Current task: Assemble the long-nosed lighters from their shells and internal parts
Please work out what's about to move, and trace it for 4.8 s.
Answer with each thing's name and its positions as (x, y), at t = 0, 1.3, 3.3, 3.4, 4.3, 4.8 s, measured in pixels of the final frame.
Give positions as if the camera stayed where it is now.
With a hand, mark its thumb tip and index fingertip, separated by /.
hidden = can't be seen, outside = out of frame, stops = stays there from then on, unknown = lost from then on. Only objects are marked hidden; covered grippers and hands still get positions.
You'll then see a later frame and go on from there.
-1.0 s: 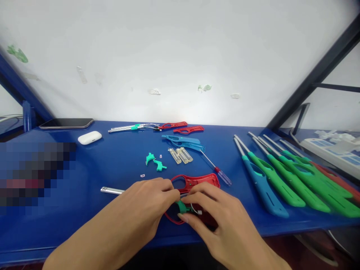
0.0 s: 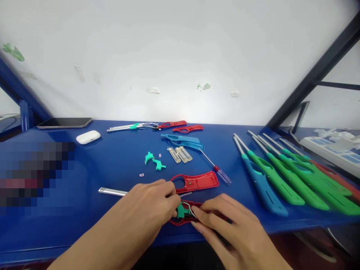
red lighter cover shell: (195, 182) (195, 182) (195, 182) (195, 182) (193, 189) (193, 186)
tiny white plastic connector: (141, 175) (141, 175) (141, 175) (141, 175) (141, 175) (146, 167)
right hand: (201, 221)/(192, 222) (200, 213)/(194, 218) (204, 216)/(196, 207) (216, 210)/(206, 202) (219, 195)/(207, 186) (207, 184)/(196, 180)

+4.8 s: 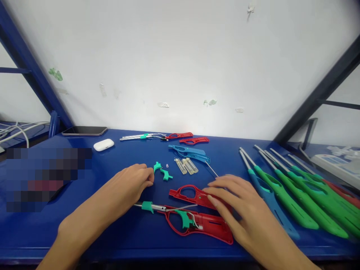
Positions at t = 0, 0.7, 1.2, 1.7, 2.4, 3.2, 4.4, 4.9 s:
clear gas tank: (181, 166) (185, 164) (193, 174) (194, 171) (194, 170) (190, 173) (185, 172) (241, 160)
tiny white plastic connector: (156, 177) (165, 165) (172, 168) (168, 163) (169, 166) (173, 174) (168, 172) (223, 158)
left hand: (149, 179)/(149, 190) (159, 165)/(166, 168) (173, 166)/(177, 171) (169, 162)/(172, 162) (172, 161)/(176, 166) (173, 166)/(153, 176) (166, 162)/(142, 179) (184, 194)/(188, 201)
right hand: (213, 197)/(203, 192) (181, 160)/(185, 162) (192, 175)/(183, 175) (191, 173)/(184, 174) (188, 174)/(184, 173) (188, 173)/(176, 175) (182, 171)/(173, 174) (233, 154)/(253, 184)

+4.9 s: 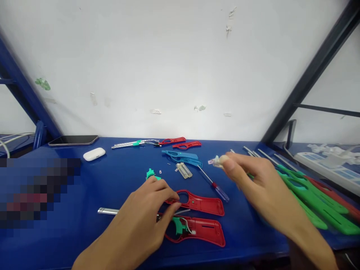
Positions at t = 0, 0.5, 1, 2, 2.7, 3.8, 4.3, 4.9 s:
clear gas tank: (226, 163) (212, 217) (210, 217) stops
tiny white plastic connector: (210, 162) (196, 212) (195, 213) (194, 214) (194, 214) (194, 215) (195, 216) (192, 214)
left hand: (177, 199)/(181, 207) (178, 208)/(180, 221) (181, 208)/(194, 214) (185, 210)/(191, 225) (187, 210)/(191, 224) (187, 213)/(190, 227) (188, 213)/(194, 226) (187, 210)/(189, 223)
right hand: (218, 158)/(238, 185) (203, 210)/(197, 218) (204, 212)/(196, 224) (203, 212)/(195, 222) (201, 213)/(193, 221) (201, 214)/(191, 219) (201, 217)/(191, 220) (205, 215)/(192, 216)

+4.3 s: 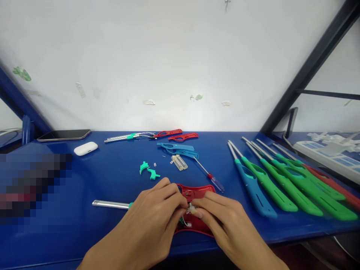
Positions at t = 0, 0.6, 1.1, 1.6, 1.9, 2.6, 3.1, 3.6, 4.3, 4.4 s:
clear gas tank: (202, 211) (201, 209) (202, 210) (203, 212) (203, 213) (201, 218) (202, 217) (203, 220) stops
left hand: (180, 205)/(187, 218) (180, 203)/(182, 215) (179, 203)/(183, 216) (161, 207)/(171, 210) (157, 206)/(167, 220) (151, 216)/(175, 222) (161, 225)/(177, 224) (176, 235)/(180, 229) (171, 232)/(182, 222) (172, 233)/(183, 221)
right hand: (194, 209)/(184, 212) (198, 207)/(185, 209) (197, 209)/(182, 206) (197, 210)/(192, 211) (197, 207)/(192, 214) (196, 217)/(190, 216) (197, 221)/(189, 217) (207, 218)/(188, 216) (203, 222)/(190, 212) (211, 208)/(197, 200)

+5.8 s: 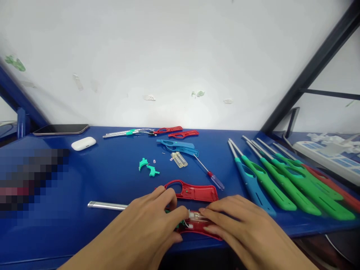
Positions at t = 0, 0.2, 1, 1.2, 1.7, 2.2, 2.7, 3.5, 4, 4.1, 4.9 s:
left hand: (168, 227)/(191, 221) (169, 228)/(192, 221) (166, 228)/(189, 214) (167, 228)/(189, 215) (168, 230)/(189, 216) (168, 230)/(193, 216) (167, 226)/(191, 218) (174, 228)/(185, 231) (175, 222)/(180, 237) (175, 223)/(181, 237) (168, 215)/(186, 216)
right hand: (214, 223)/(198, 221) (217, 222)/(199, 222) (220, 220)/(196, 216) (217, 219)/(195, 215) (216, 218)/(196, 211) (221, 220)/(197, 216) (216, 219)/(198, 222) (211, 221)/(200, 228) (210, 222)/(198, 226) (210, 221)/(197, 226) (217, 194)/(198, 189)

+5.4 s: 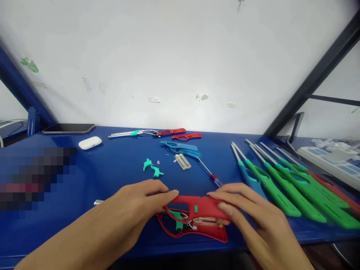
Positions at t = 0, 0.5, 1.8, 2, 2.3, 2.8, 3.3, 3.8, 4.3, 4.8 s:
red lighter body with metal nozzle: (178, 223) (177, 222) (177, 218) (179, 210) (185, 205) (189, 210) (190, 213) (189, 203) (187, 209) (186, 208)
red lighter cover shell: (197, 208) (193, 221) (192, 217) (193, 211) (202, 211) (206, 215) (207, 219) (207, 212) (204, 212) (202, 210)
left hand: (146, 203)/(181, 200) (148, 203)/(165, 213) (126, 210)/(161, 200) (142, 205)/(167, 209) (158, 195)/(181, 188) (162, 201)/(174, 209) (156, 201)/(179, 213) (159, 187)/(178, 195) (190, 210)/(195, 209) (182, 211)/(188, 213)
right hand: (222, 205)/(210, 197) (208, 232)/(201, 212) (204, 225)/(201, 212) (199, 223)/(194, 213) (199, 216)/(194, 220) (202, 219)/(197, 225) (205, 227)/(198, 218) (209, 221)/(207, 192) (206, 217)/(196, 206) (204, 215)/(197, 205)

